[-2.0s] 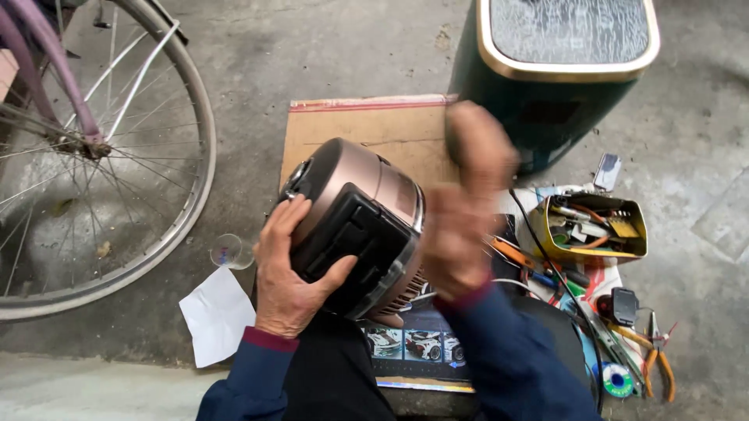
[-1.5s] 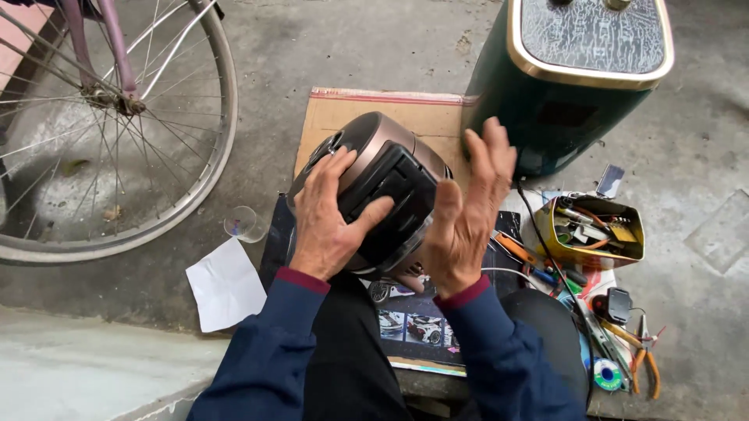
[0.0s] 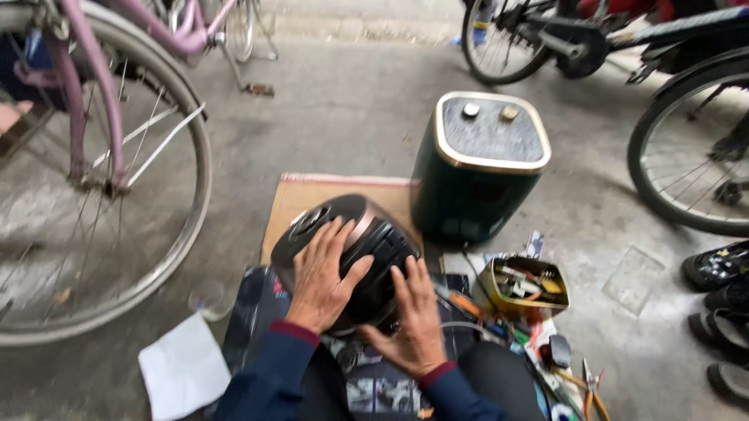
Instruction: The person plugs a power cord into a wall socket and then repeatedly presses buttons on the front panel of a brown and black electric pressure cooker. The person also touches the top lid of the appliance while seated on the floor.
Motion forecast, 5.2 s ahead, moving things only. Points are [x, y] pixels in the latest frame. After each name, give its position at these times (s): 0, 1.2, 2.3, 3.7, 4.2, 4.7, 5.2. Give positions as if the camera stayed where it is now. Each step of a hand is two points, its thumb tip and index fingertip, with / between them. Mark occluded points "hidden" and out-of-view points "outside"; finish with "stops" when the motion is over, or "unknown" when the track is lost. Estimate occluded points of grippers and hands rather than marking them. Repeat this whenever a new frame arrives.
brown and black pressure cooker: [349, 260] [395, 306] [380, 403] [359, 324] [354, 317] [341, 318] [339, 313]
grey power cord with plug: [468, 326] [468, 326] [519, 380] [501, 358] [499, 361] [497, 366] [472, 341]
left hand: [367, 260]/[354, 224] [388, 395]/[316, 366] outside [310, 235]/[327, 248] [257, 298]/[286, 299] [237, 343]/[258, 326] [285, 404]/[252, 377]
right hand: [360, 321]/[396, 270] [441, 343]/[414, 334] [496, 411]/[493, 418] outside [438, 277]/[434, 273] [456, 306]/[457, 312] [413, 280]/[404, 277]

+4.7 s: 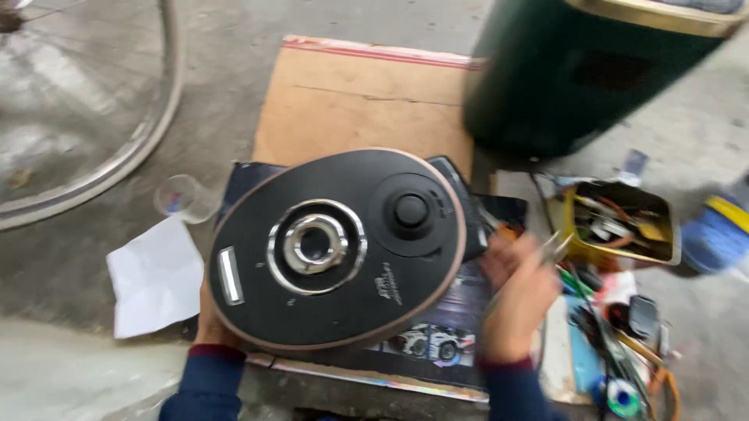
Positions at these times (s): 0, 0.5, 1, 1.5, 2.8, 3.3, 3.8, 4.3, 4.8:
brown and black pressure cooker: [342, 251] [336, 246] [340, 234] [335, 262] stops
grey power cord with plug: [543, 322] [525, 296] [516, 288] outside [484, 396] outside outside outside outside
left hand: [202, 264]/[237, 241] [273, 332]/[234, 299] [268, 326]/[293, 310] [259, 420]/[286, 398] outside/[320, 408] outside outside/[276, 403] outside/[282, 397] outside/[285, 416]
right hand: [505, 243]/[503, 250] [454, 206]/[441, 198] [502, 216]/[502, 231] outside outside outside outside outside outside

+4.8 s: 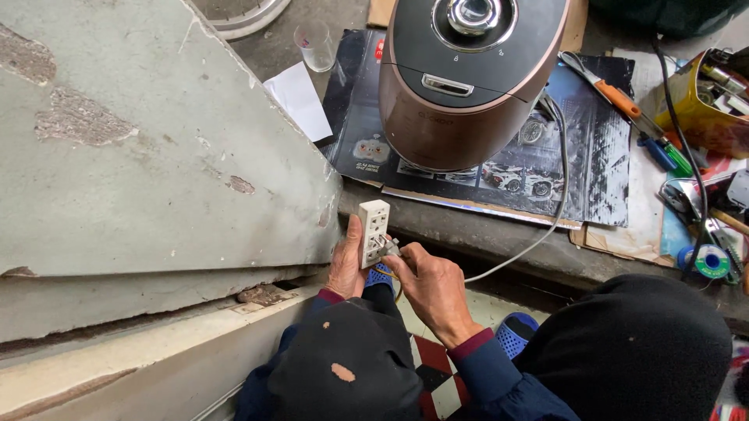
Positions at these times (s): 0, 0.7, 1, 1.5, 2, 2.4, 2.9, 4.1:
grey power cord with plug: [557, 218] [561, 217] [558, 220] [554, 220] [550, 214] [561, 216] [609, 194] [662, 220]
white power strip with yellow cable: [373, 233] [391, 236] [392, 244] [374, 242] [374, 234] [385, 242] [473, 228] [539, 290]
left hand: [352, 218]/[382, 223] [377, 232]/[387, 230] [385, 234]/[394, 231] [372, 224]/[395, 226] [361, 200]/[402, 223] [372, 203]/[408, 228] [362, 205]/[370, 195] [425, 167]/[429, 164]
right hand: [392, 260]/[400, 260] [389, 264]/[410, 274] [392, 263]/[411, 278] [390, 259]/[409, 263] [383, 257]/[393, 254] [383, 259]/[394, 254] [487, 222]/[503, 219] [627, 220]/[620, 195]

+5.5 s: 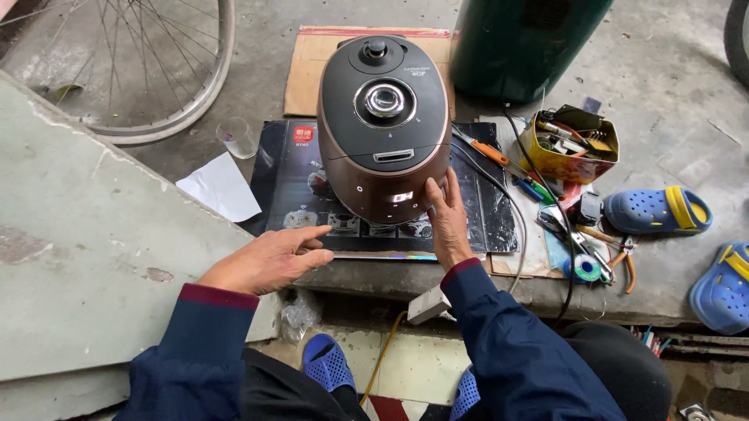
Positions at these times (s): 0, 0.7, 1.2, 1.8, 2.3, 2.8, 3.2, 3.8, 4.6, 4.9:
right hand: [426, 180]/[450, 166] [419, 233]/[417, 221] [416, 233]/[413, 223] [415, 233]/[413, 224] [416, 231]/[413, 209] [422, 228]/[432, 185] [418, 234]/[412, 219] [406, 265]/[406, 248] [396, 265]/[396, 245] [390, 257]/[390, 240]

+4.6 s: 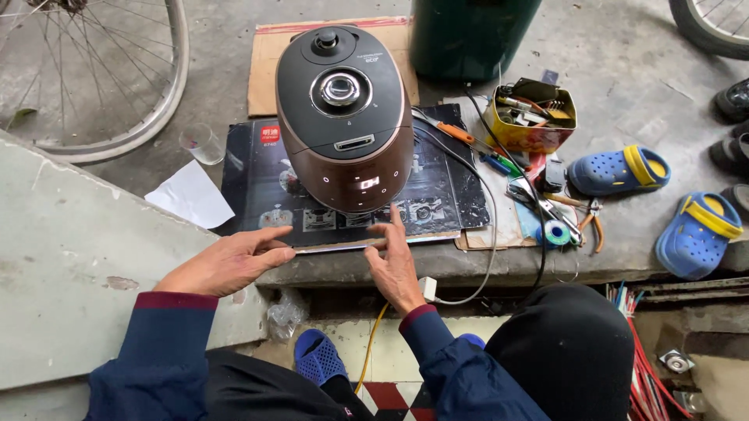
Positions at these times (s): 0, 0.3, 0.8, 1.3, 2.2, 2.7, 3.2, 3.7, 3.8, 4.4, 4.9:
left hand: [289, 254]/[294, 229] [290, 253]/[293, 229] [290, 253]/[293, 228] [291, 253]/[292, 228] [292, 252]/[295, 228] [292, 250]/[296, 227] [301, 243]/[301, 222] [303, 228]/[304, 208] [301, 229]/[304, 208] [304, 229]/[304, 211] [296, 242]/[293, 226]
right hand: [371, 251]/[370, 231] [365, 244]/[363, 227] [366, 242]/[363, 224] [372, 243]/[371, 226] [371, 246]/[368, 228] [371, 248]/[367, 230] [386, 154]/[387, 119] [336, 110]/[326, 84] [334, 112]/[327, 85] [319, 83]/[356, 76] [424, 177]/[427, 167]

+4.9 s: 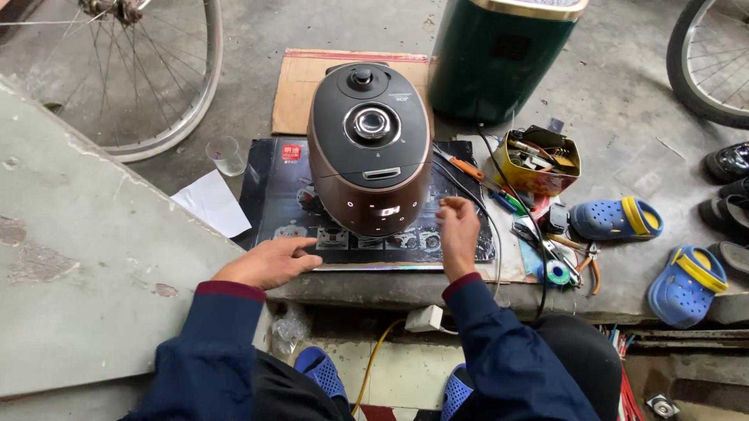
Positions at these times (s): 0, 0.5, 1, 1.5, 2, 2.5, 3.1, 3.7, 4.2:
left hand: [320, 260]/[314, 243] [307, 271]/[300, 251] [306, 269]/[305, 250] stops
right hand: [441, 208]/[444, 199] [416, 223]/[412, 201] [415, 231]/[409, 218] [411, 233]/[405, 218] [412, 231]/[406, 216] [410, 241]/[405, 228] [410, 241]/[404, 227] [408, 240]/[402, 226] [413, 246]/[408, 231]

